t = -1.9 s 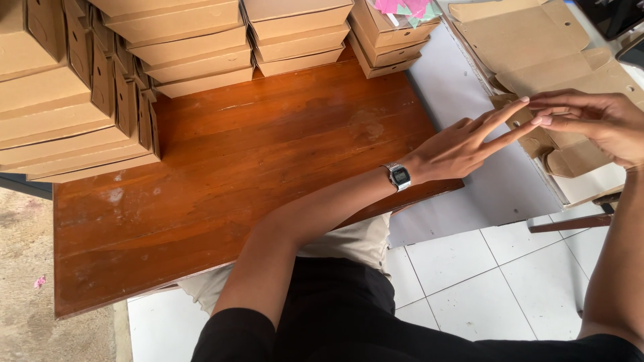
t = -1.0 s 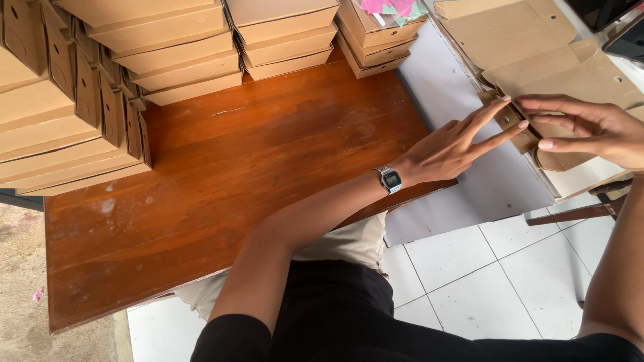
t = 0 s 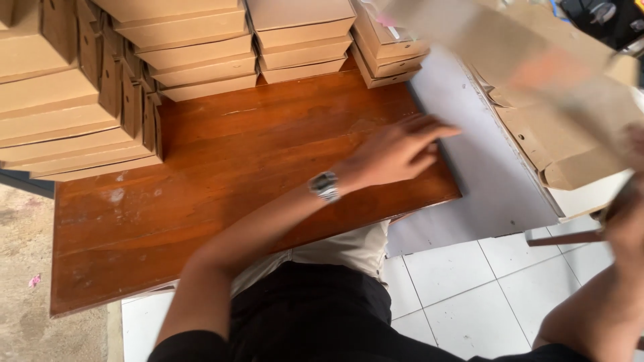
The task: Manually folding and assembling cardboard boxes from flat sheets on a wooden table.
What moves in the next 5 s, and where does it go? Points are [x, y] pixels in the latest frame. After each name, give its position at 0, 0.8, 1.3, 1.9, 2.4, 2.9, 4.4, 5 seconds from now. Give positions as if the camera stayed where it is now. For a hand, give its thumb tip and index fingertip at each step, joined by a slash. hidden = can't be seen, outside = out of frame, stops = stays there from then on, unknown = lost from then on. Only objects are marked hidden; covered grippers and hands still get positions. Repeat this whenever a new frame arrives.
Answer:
flat brown die-cut cardboard box sheet: [533, 68] [284, 182] [303, 197] [299, 253] [288, 253] [290, 251] [284, 244] [281, 230]
left hand: [434, 155]/[457, 132] [270, 188]/[266, 157] [220, 149]/[217, 147] [261, 203]/[256, 201] [244, 201]/[255, 201] [245, 195]/[256, 204] [245, 198]/[254, 165] [223, 190]/[223, 166]
right hand: [633, 165]/[623, 140] [352, 153]/[357, 143] [370, 191]/[373, 175] [268, 192]/[271, 187] [269, 193]/[284, 200] [269, 188]/[285, 197] [280, 174]/[267, 173] [333, 174]/[328, 161]

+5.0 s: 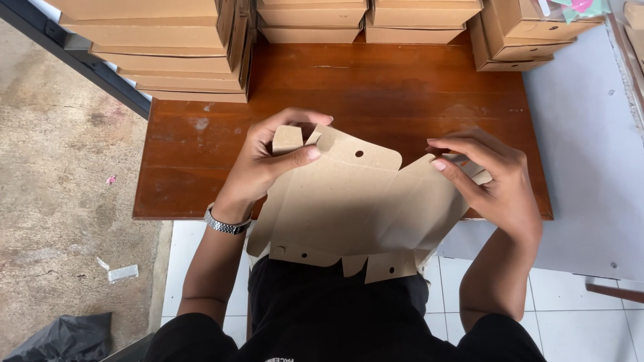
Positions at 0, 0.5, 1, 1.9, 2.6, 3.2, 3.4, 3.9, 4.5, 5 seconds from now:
flat brown die-cut cardboard box sheet: [367, 206] [369, 203] [361, 208] [365, 211] [357, 200] [345, 214] [344, 215] [342, 208] stops
left hand: [320, 149]/[326, 124] [384, 168]/[381, 155] [373, 167]/[364, 166] [378, 163]/[374, 159] [354, 143]/[347, 145] [363, 142]/[381, 123] [362, 149]/[384, 135] [373, 144]/[375, 124] [390, 159]/[397, 160] [382, 147]/[386, 158]
right hand: [435, 161]/[433, 145] [404, 158]/[407, 165] [391, 162]/[399, 173] [399, 155]/[407, 166] [419, 140]/[422, 124] [413, 143]/[419, 133] [430, 139]/[425, 140] [426, 143]/[428, 136] [437, 146]/[436, 122] [443, 139]/[434, 154]

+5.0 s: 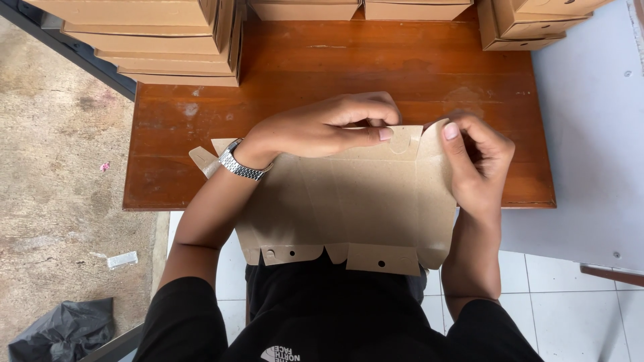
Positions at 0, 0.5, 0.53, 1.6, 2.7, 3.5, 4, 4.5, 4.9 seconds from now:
flat brown die-cut cardboard box sheet: [340, 199] [335, 196] [335, 196] [334, 139] [403, 153] [385, 198] [390, 202] [390, 203] [383, 186]
left hand: [385, 133]/[389, 144] [414, 137]/[416, 132] [412, 139]/[411, 134] [312, 1]/[297, 9] [327, 116]/[339, 56] [347, 114]/[350, 101] [349, 122]/[360, 136] [352, 123]/[369, 128] [331, 121]/[342, 100]
right hand: [450, 123]/[440, 139] [434, 122]/[442, 148] [433, 124]/[442, 149] [563, 127]/[488, 90] [435, 44]/[437, 58] [373, 126]/[371, 110] [381, 131]/[380, 117] [381, 132]/[380, 119] [390, 127]/[392, 102]

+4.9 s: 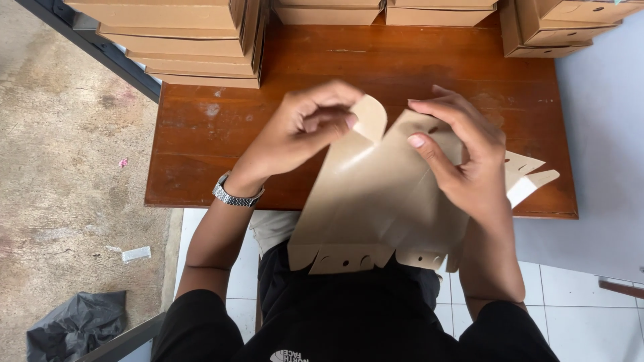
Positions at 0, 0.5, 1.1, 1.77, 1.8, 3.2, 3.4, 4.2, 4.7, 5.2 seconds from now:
flat brown die-cut cardboard box sheet: [402, 191] [394, 182] [388, 187] [376, 182] [376, 183] [367, 189] [363, 197] [352, 183] [346, 178] [340, 184]
left hand: [353, 125]/[365, 105] [364, 127]/[375, 103] [355, 132]/[372, 108] [379, 137]/[384, 134] [379, 138]/[383, 136] [396, 152]/[387, 147] [389, 142]/[388, 140] [363, 124]/[373, 121] [382, 115]/[375, 123] [392, 123]/[407, 123]
right hand: [412, 133]/[415, 109] [411, 115]/[415, 101] [450, 143]/[455, 131] [399, 133]/[397, 117] [398, 135]/[397, 118] [411, 145]/[419, 150] [404, 134]/[406, 145] [418, 128]/[418, 125] [450, 109]/[448, 99] [432, 114]/[423, 125]

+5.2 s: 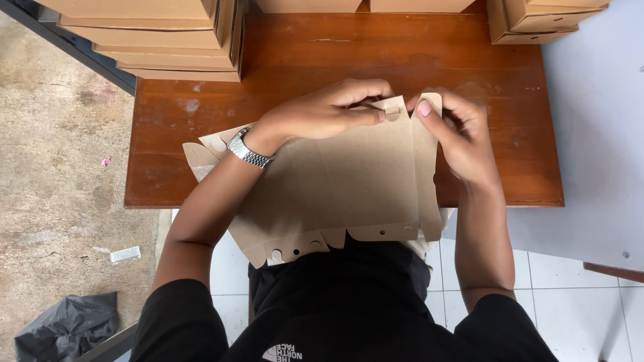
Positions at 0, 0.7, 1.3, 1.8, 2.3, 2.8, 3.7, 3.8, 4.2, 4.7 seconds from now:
flat brown die-cut cardboard box sheet: [327, 179] [326, 175] [327, 176] [330, 177] [332, 175] [332, 173] [341, 145] [355, 140] [362, 169] [359, 149]
left hand: [378, 114]/[393, 114] [402, 103]/[390, 80] [415, 104]/[394, 100] [423, 103]/[411, 106] [421, 99]/[407, 105] [422, 97]/[411, 104] [341, 85]/[335, 44] [333, 137]/[327, 118] [305, 184]/[337, 159] [356, 161]/[367, 120]
right hand: [418, 104]/[409, 116] [432, 94]/[435, 108] [424, 99]/[427, 112] [428, 99]/[433, 113] [426, 96]/[433, 110] [428, 95]/[435, 112] [440, 125]/[438, 124] [449, 135]/[448, 130] [524, 134]/[503, 155] [494, 133]/[488, 129]

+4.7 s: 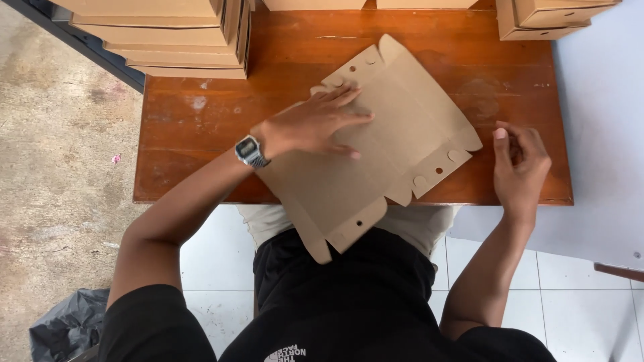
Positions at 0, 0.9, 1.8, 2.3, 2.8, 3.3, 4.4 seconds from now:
flat brown die-cut cardboard box sheet: [364, 146] [347, 122] [347, 123] [347, 123] [347, 123] [355, 123] [348, 122]
left hand: [360, 158]/[373, 117] [400, 142]/[410, 111] [399, 150]/[413, 115] [399, 150]/[415, 115] [399, 138]/[411, 89] [402, 159]/[417, 154] [406, 161]/[409, 154]
right hand: [501, 130]/[495, 126] [408, 138]/[398, 131] [432, 85]/[435, 86] [431, 77]/[438, 77] [430, 108]/[441, 92] [447, 151]/[446, 149] [425, 176]/[425, 169]

